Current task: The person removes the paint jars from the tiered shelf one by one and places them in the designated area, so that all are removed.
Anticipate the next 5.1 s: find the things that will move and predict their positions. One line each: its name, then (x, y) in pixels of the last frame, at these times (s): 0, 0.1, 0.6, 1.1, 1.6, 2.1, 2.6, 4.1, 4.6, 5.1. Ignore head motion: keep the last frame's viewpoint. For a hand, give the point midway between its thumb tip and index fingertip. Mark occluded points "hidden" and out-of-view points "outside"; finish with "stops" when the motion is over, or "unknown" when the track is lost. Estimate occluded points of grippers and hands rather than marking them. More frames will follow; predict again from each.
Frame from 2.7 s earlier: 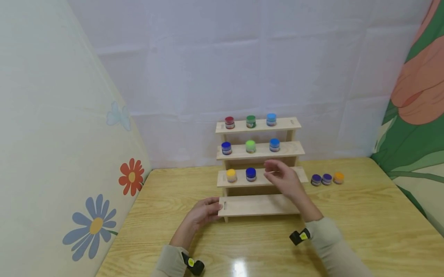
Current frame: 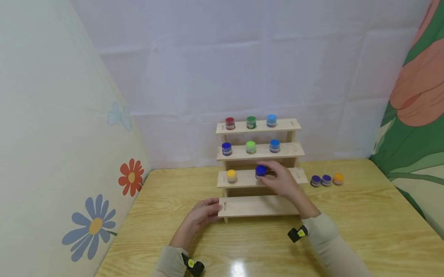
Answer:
dark blue paint jar: (261, 172) (263, 172) (275, 175) (294, 176) (312, 177) (320, 179) (323, 183) (320, 192) stops
right hand: (244, 170) (246, 170) (258, 173) (277, 174) (294, 174) (302, 175) (304, 179) (302, 190) (303, 188) (302, 172)

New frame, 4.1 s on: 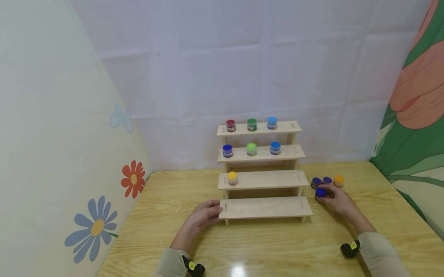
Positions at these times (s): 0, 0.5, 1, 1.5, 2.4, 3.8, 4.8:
right hand: (303, 192) (304, 190) (303, 173) (278, 170) (245, 171) (219, 173) (217, 174)

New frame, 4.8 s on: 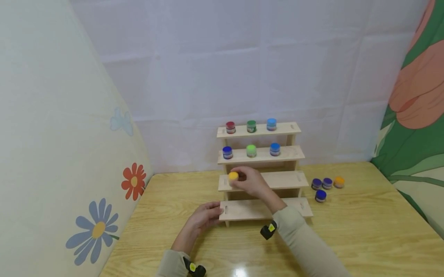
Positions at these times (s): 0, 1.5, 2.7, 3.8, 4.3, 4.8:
yellow paint jar: (233, 178) (275, 180) (321, 184) (336, 191) (335, 193) (332, 193)
right hand: (217, 176) (258, 178) (302, 180) (316, 186) (315, 189) (312, 189)

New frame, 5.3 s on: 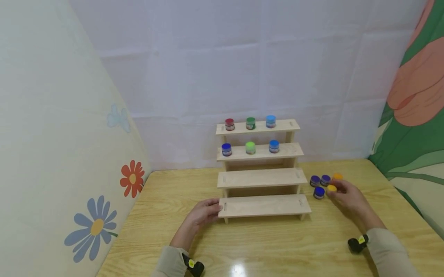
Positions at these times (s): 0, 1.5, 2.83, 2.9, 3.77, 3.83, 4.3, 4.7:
medium blue paint jar: (274, 146) (274, 146) (274, 146) (274, 146) (295, 148) (297, 149) (315, 156) (325, 161)
right hand: (312, 184) (270, 144) (257, 144) (258, 144) (277, 146) (279, 146) (295, 153) (305, 158)

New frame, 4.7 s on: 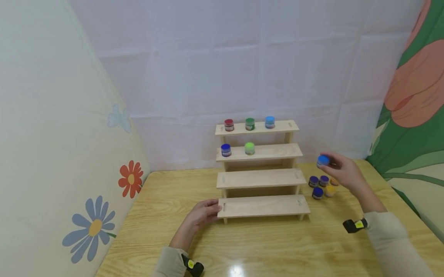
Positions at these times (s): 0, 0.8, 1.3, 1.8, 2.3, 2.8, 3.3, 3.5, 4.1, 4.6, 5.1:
medium blue paint jar: (323, 162) (339, 172) (344, 180) (346, 186) (343, 189) stops
right hand: (304, 158) (320, 168) (325, 176) (327, 182) (325, 185) (325, 185) (327, 169) (320, 161) (288, 146) (268, 146) (254, 145)

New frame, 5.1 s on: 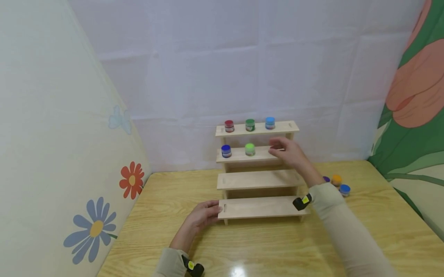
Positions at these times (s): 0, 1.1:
right hand: (255, 145) (238, 145)

